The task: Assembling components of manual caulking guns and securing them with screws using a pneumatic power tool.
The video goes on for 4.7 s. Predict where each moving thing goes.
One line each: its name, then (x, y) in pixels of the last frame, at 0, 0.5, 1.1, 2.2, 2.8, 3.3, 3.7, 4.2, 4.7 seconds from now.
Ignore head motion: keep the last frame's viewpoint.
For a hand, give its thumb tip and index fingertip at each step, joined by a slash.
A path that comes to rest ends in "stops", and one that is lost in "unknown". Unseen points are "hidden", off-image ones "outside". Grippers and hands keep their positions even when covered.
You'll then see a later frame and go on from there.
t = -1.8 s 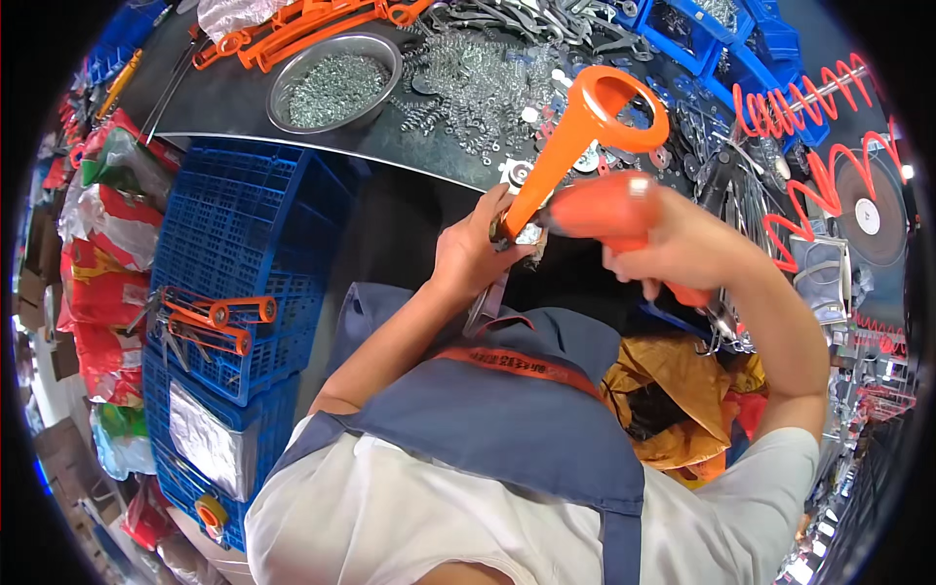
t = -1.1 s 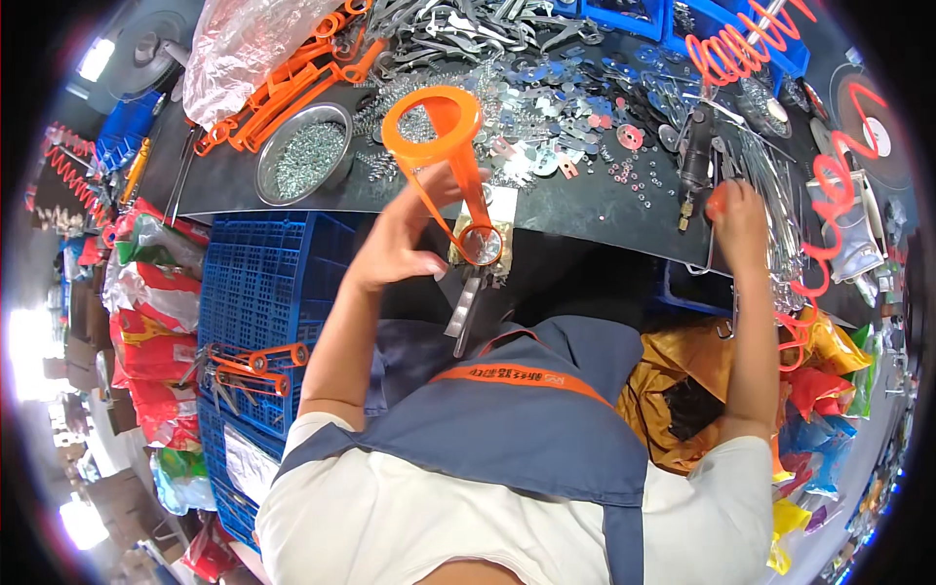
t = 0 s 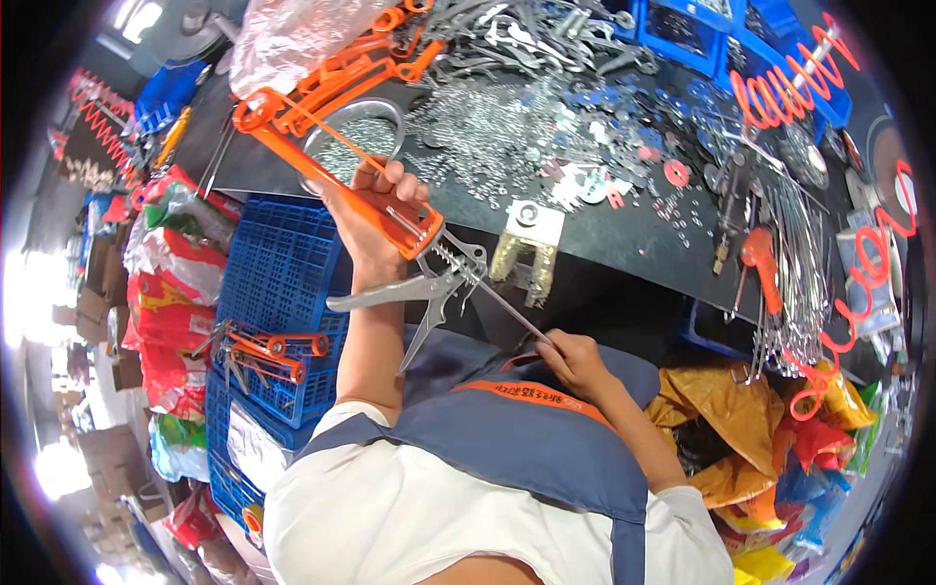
orange caulking gun with metal handle: (383, 212) (384, 233) (517, 206) (527, 200) (529, 198) (503, 207) (496, 207) (497, 203) (501, 211)
black pneumatic nut driver: (736, 205) (736, 205) (736, 205) (736, 205) (736, 205) (767, 207) (767, 207) (753, 211) (741, 233)
red coiled air hose: (787, 85) (787, 85) (787, 85) (787, 85) (787, 85) (847, 117) (879, 186) (855, 183) (868, 188)
left hand: (307, 180)/(382, 165) (363, 197)/(394, 186) (533, 227)/(538, 223) (548, 232)/(543, 212) (540, 223)/(542, 222) (529, 218)/(531, 216) stops
right hand: (536, 353)/(544, 352) (554, 253)/(563, 237) (528, 215)/(528, 201) (550, 198)/(533, 170) (724, 141)/(732, 121) (759, 217)/(745, 178) (739, 188)/(756, 191) (720, 201)/(730, 199) (722, 220)/(737, 208)

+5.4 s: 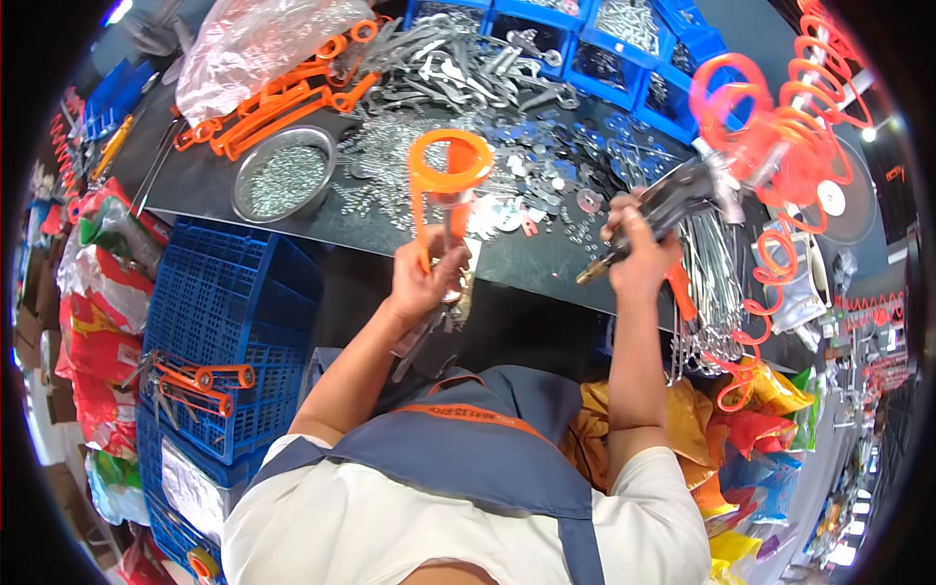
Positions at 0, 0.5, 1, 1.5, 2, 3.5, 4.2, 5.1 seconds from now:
orange caulking gun with metal handle: (443, 231) (450, 223) (451, 225) (420, 237) (322, 268) (190, 387) stops
black pneumatic nut driver: (665, 205) outside (408, 16) (607, 184) (652, 296) stops
red coiled air hose: (772, 124) hidden outside (656, 47) (759, 178) stops
left hand: (461, 248)/(460, 250) (465, 247)/(464, 246) (471, 251)/(469, 237) (446, 251)/(447, 244) (288, 225)/(312, 220) (209, 274)/(210, 256) (421, 97)/(435, 91) (405, 254)/(378, 206)
right hand: (625, 209)/(637, 188) (471, 20)/outside (413, 82)/(423, 37) (594, 212)/(607, 207) (496, 349)/(511, 285) (558, 255)/(556, 250) (544, 254)/(547, 249) (419, 310)/(431, 312)

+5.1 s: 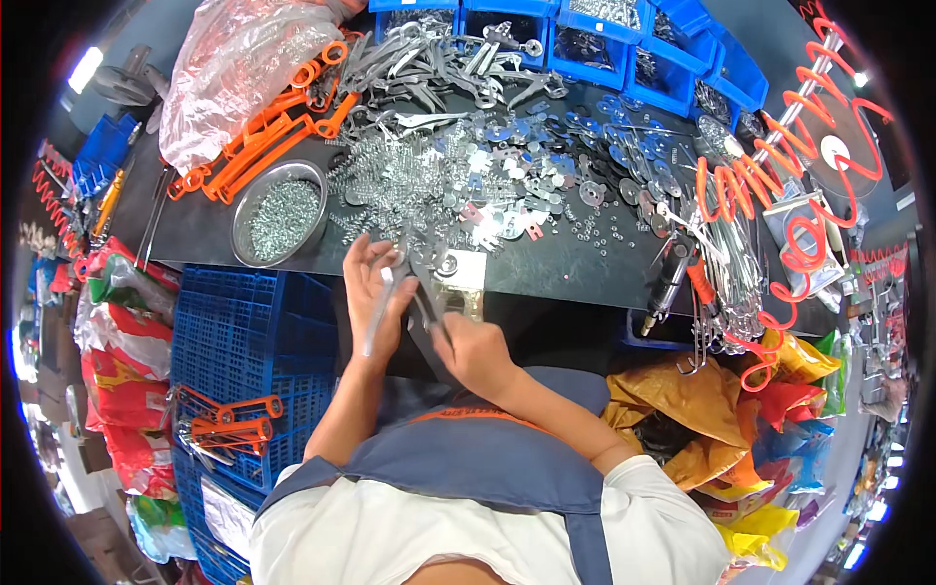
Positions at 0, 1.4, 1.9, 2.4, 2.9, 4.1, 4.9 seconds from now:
gray metal caulking gun handle: (402, 300) (448, 337) (403, 330) (425, 339) (437, 350) (443, 332) (381, 311)
hooked steel push rod: hidden hidden hidden hidden hidden (653, 384) (470, 318)
small notched metal plate: (534, 231) (534, 231) (529, 229) (548, 232) (440, 322) hidden hidden
left hand: (410, 281)/(377, 235) (453, 327)/(444, 302) (411, 321)/(402, 311) (423, 313)/(421, 303) (440, 316)/(440, 306) (459, 330)/(435, 275) (430, 316)/(422, 276)
right hand: (433, 333)/(445, 333) (469, 308)/(473, 300) (527, 240)/(533, 231) (532, 241)/(534, 242) (464, 337)/(452, 319) (656, 372)/(643, 364) (519, 357)/(495, 326)

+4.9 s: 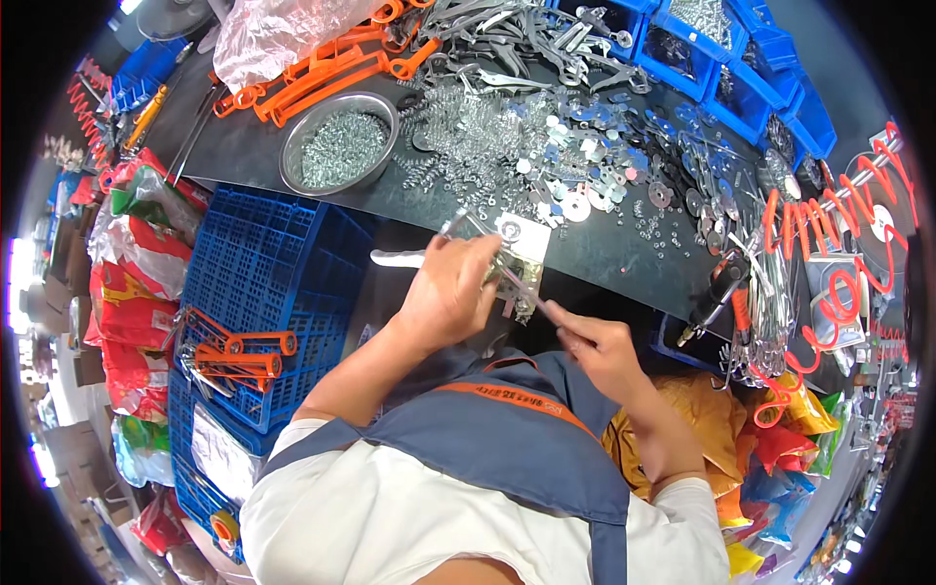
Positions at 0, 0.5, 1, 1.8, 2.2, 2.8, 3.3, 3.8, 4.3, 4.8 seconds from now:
gray metal caulking gun handle: (439, 263) (514, 282) (457, 313) (433, 303) (439, 302) (456, 300) (476, 282) (490, 280) (519, 283) (503, 299)
hooked steel push rod: (526, 290) (560, 342) (531, 347) (518, 336) (526, 341) (534, 341) (537, 336) (531, 347) (547, 356) (559, 346)
left hand: (487, 278)/(493, 236) (474, 320)/(492, 270) (493, 350)/(512, 303) (476, 309)/(483, 279) (484, 310)/(492, 278) (505, 301)/(509, 268) (516, 294)/(523, 266) (527, 293)/(518, 292) (554, 304)/(540, 290) (540, 312)/(535, 298)
right hand: (566, 339)/(551, 303) (538, 290)/(541, 272) (544, 300)/(522, 289) (589, 208)/(593, 201) (598, 187)/(597, 178) (614, 183)/(617, 177) (624, 227)/(631, 229) (624, 239)/(629, 227) (575, 277)/(567, 269) (556, 286)/(552, 271)

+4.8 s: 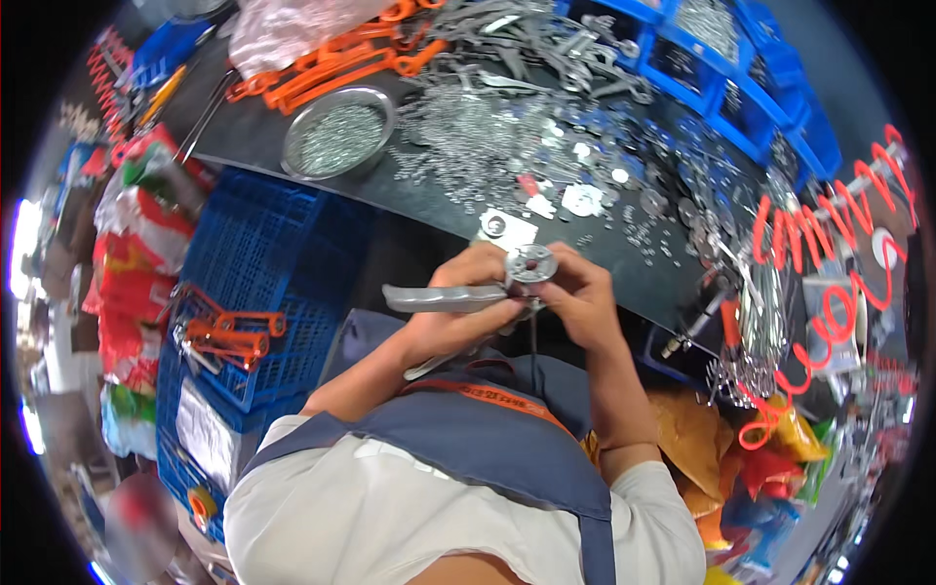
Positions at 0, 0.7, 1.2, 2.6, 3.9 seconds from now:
gray metal caulking gun handle: (483, 292) (488, 320) (483, 316) (499, 288) (505, 291)
hooked steel push rod: (534, 344) (530, 356) (524, 350) hidden (485, 347)
left hand: (517, 308)/(513, 293) (515, 331)/(517, 323) (512, 328)/(516, 317) (525, 312)/(514, 269) (484, 311)/(508, 276)
right hand: (537, 285)/(534, 270) (571, 188)/(571, 182) (527, 255)/(524, 226) (478, 168)/(475, 159) (583, 255)/(586, 243)

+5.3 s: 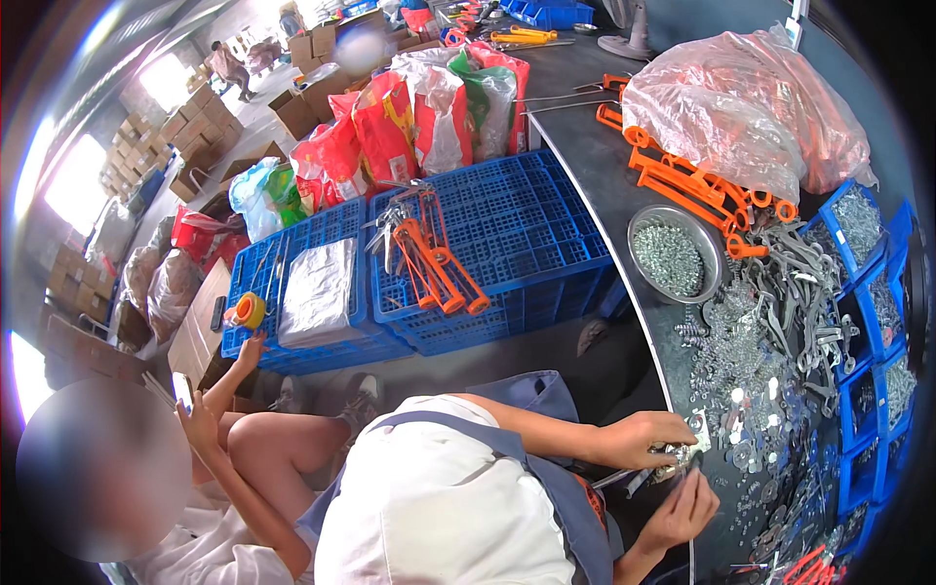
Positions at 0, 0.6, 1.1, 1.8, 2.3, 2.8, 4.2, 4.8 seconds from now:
gray metal caulking gun handle: (655, 465) (642, 460) (641, 463) (650, 465) (650, 465) (650, 465) (638, 463) (635, 465)
orange caulking gun frame: (687, 202) (687, 202) (687, 202) (687, 202) (688, 215) (804, 399) (713, 394) (724, 406)
black ring washer: (690, 462) (673, 446) (671, 450) (674, 453) (674, 453) (674, 453) hidden hidden
round metal disc: hidden hidden hidden hidden hidden hidden (734, 483) (692, 462)
left hand: (670, 464)/(692, 446) (651, 449)/(666, 445) (648, 456)/(662, 453) (686, 273)/(699, 261) (655, 198)/(654, 198) (746, 375)/(763, 356) (656, 460)/(688, 435) (655, 459)/(685, 423)
right hand: (685, 480)/(695, 467) (661, 470)/(672, 458) (659, 474)/(671, 464) (711, 502)/(724, 488) (715, 495)/(725, 485) (765, 463)/(788, 450) (722, 481)/(733, 477) (710, 455)/(701, 463)

